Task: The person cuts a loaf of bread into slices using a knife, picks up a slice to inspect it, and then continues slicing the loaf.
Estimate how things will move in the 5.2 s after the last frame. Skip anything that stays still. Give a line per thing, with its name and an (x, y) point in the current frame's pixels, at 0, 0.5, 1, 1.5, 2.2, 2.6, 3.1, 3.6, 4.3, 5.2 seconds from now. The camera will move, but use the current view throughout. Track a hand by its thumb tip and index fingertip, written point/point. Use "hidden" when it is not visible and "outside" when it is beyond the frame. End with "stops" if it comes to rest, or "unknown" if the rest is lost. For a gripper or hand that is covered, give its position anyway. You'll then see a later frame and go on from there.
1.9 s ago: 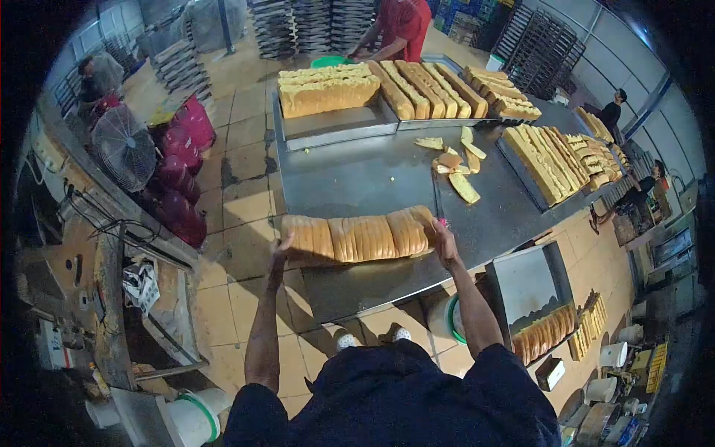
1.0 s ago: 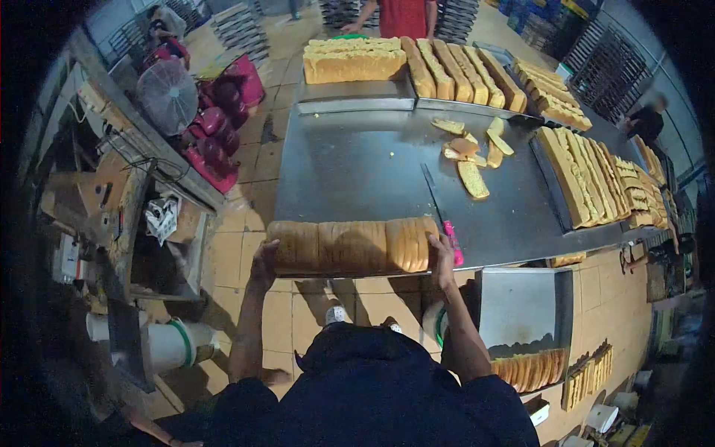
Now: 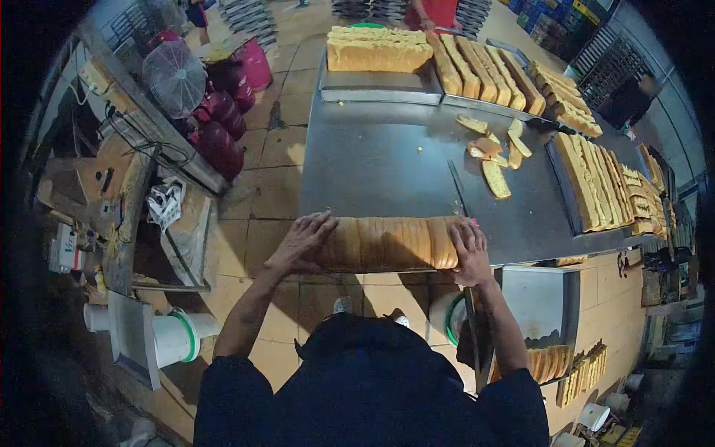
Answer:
long brown bread loaf: (389, 242) (390, 241) (401, 241) (416, 245) (414, 243) (414, 243) (414, 242) (414, 241) (417, 243) (430, 241)
knife with pink handle: (461, 198) (469, 217) (520, 292) (468, 285) (462, 264) (459, 269) (458, 267) (461, 256) (460, 261) (456, 262)
left hand: (323, 272)/(336, 218) (327, 274)/(334, 216) (451, 260)/(460, 218) (464, 266)/(475, 214) (459, 265)/(465, 215) (464, 267)/(464, 217) (466, 266)/(467, 216) (465, 267)/(469, 217) (466, 266)/(472, 217) (465, 265)/(475, 218)
right hand: (451, 268)/(453, 228) (479, 252)/(486, 242) (495, 313)/(496, 306) (472, 307)/(481, 296) (465, 296)/(479, 276) (460, 308)/(476, 288) (459, 307)/(471, 289) (464, 291)/(475, 275) stops

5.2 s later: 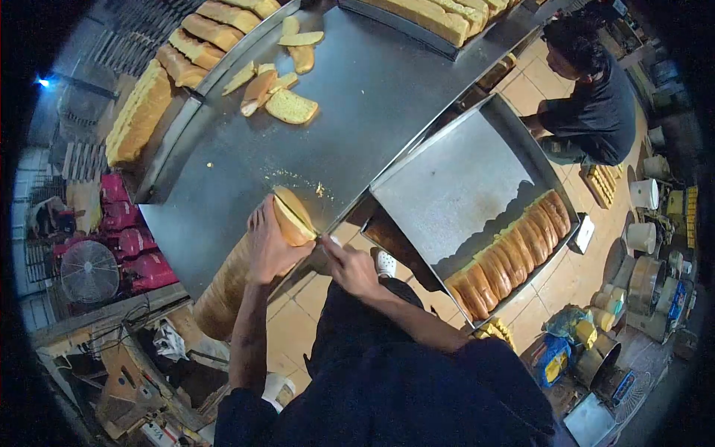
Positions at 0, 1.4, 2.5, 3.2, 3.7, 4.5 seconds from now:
long brown bread loaf: (245, 268) (242, 275) (236, 287) stops
knife with pink handle: (314, 232) (339, 236) (293, 245) (301, 250) (318, 265) (298, 243)
left hand: (309, 242)/(271, 194) (308, 245)/(269, 195) (294, 255)/(253, 211) stops
right hand: (337, 263)/(331, 242) (362, 264)/(358, 248) (317, 270)/(308, 251) (322, 274)/(312, 255) (333, 290)/(325, 269) (323, 273)/(310, 250)

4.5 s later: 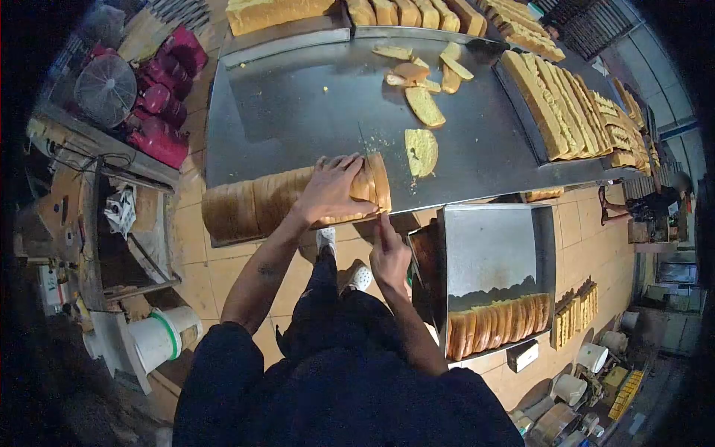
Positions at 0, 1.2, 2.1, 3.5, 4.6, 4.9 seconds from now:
knife with pink handle: (379, 206) (377, 208) (369, 201) (371, 230) (368, 223) (369, 216)
right hand: (378, 243)/(386, 218) (379, 237)/(384, 222) (375, 248)/(382, 227) (369, 258)/(376, 238) (367, 250)/(375, 228) (367, 251)/(377, 231)

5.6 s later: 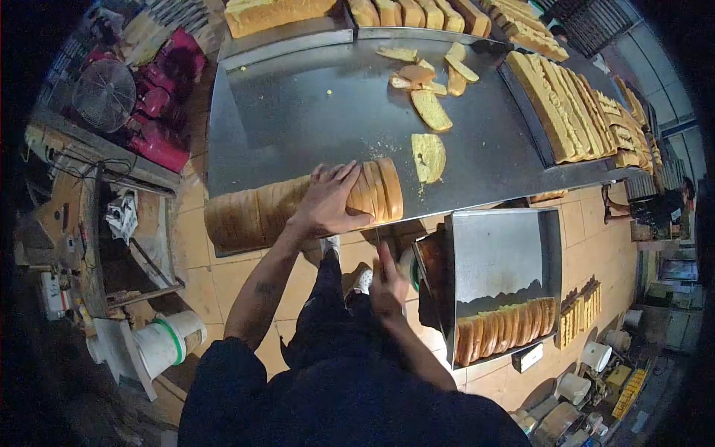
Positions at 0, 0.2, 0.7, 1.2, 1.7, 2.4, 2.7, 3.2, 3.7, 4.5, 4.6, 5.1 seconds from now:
long brown bread loaf: (287, 208) (287, 207) (296, 207) (299, 203) (315, 201) (346, 205) (346, 205) (321, 206) (313, 208) (287, 208) stops
knife with pink handle: (377, 232) (378, 236) (375, 224) (374, 220) (387, 257) (449, 159) (464, 157) stops
thick cut piece of bread: hidden hidden hidden hidden (388, 192) (388, 192) (389, 184) (457, 196) (485, 209) (485, 241) (479, 239) (456, 251)
left hand: (367, 221)/(353, 165) (366, 220)/(352, 163) (368, 223)/(352, 166) (369, 222)/(353, 165) (370, 221)/(356, 162) (364, 196)/(346, 156) (356, 199)/(353, 161) (368, 229)/(377, 201) (401, 211)/(402, 190) (473, 273)/(476, 213) (478, 274)/(476, 217) (430, 223)/(435, 216)
right hand: (374, 254)/(381, 234) (377, 258)/(385, 241) (378, 255)/(382, 240) (376, 258)/(381, 242) (384, 285)/(389, 269) (437, 195)/(452, 186) (387, 193)/(414, 170) (467, 206)/(465, 195) (497, 225)/(492, 208) (507, 261)/(491, 239) (503, 262)/(487, 241) (493, 267)/(480, 245)

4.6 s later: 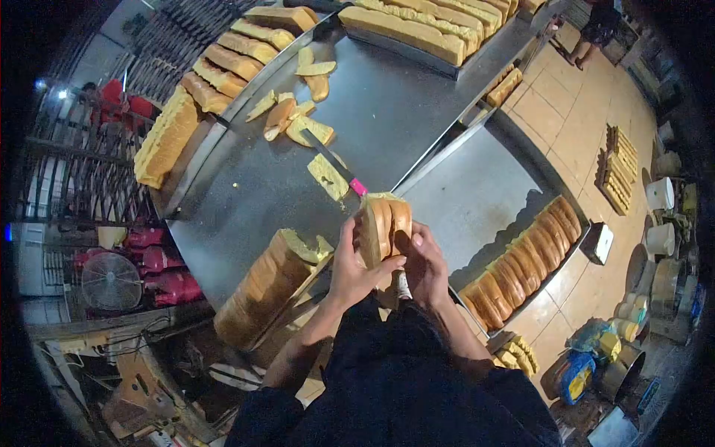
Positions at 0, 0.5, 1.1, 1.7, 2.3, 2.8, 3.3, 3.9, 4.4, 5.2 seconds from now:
knife with pink handle: (338, 167) (338, 167) (331, 159) (355, 196) (348, 226) (352, 237) (351, 227) (387, 279) (343, 157) (349, 151)
thick cut piece of bread: (384, 229) (387, 247) (308, 237) (325, 193) (324, 191) (329, 190) (332, 187) (331, 187) (275, 207) (383, 238)
left hand: (403, 263)/(368, 212) (342, 242)/(353, 227) (279, 242)/(302, 214) (315, 185)/(304, 183) (332, 179)/(300, 173) (340, 182)/(305, 169) (341, 181)/(307, 171) (333, 179)/(306, 172) (255, 208)/(291, 173) (366, 238)/(362, 214)
right hand: (417, 237)/(402, 220) (424, 241)/(408, 224) (355, 187)/(360, 174) (370, 237)/(374, 220) (362, 254)/(357, 229) (363, 258)/(359, 236) (362, 252)/(358, 225) (404, 316)/(404, 296) (351, 195)/(350, 170) (416, 253)/(401, 233)

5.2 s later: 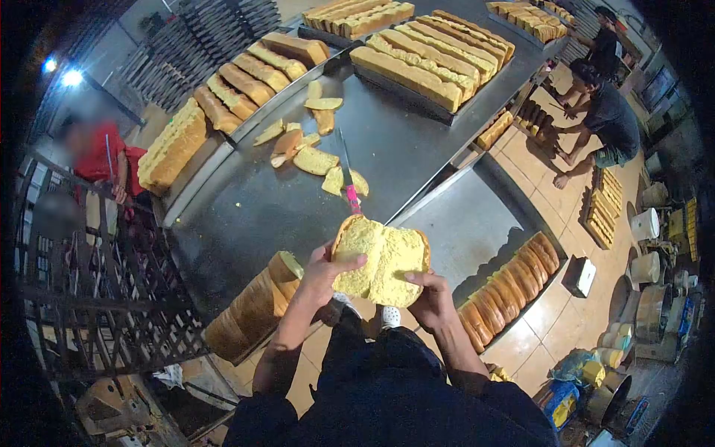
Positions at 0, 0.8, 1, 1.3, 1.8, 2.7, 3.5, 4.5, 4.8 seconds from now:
long brown bread loaf: (251, 310) (251, 310) (251, 310) (251, 310) (251, 310) (266, 300) (249, 313) (259, 307) (252, 309)
knife with pink handle: (349, 179) (349, 179) (349, 179) (349, 179) (349, 179) (350, 176) (356, 240) (358, 308) (294, 297)
thick cut piece of bread: (380, 261) (396, 294) (450, 293) (464, 277) (431, 292) (436, 295) stops
left hand: (364, 261)/(361, 241) (385, 311)/(370, 273) (421, 367)/(414, 270) (374, 367)/(391, 304) (337, 370)/(346, 315) (231, 321)/(217, 308) (295, 296)/(287, 272) (289, 296)/(271, 267) (295, 300)/(263, 264)
right hand: (407, 276)/(394, 260) (441, 321)/(420, 285) (484, 312)/(461, 276) (456, 296)/(472, 260) (432, 291)/(437, 283) (361, 203)/(367, 198) (340, 270)/(341, 269) (361, 319)/(363, 302) (323, 321)/(318, 304)

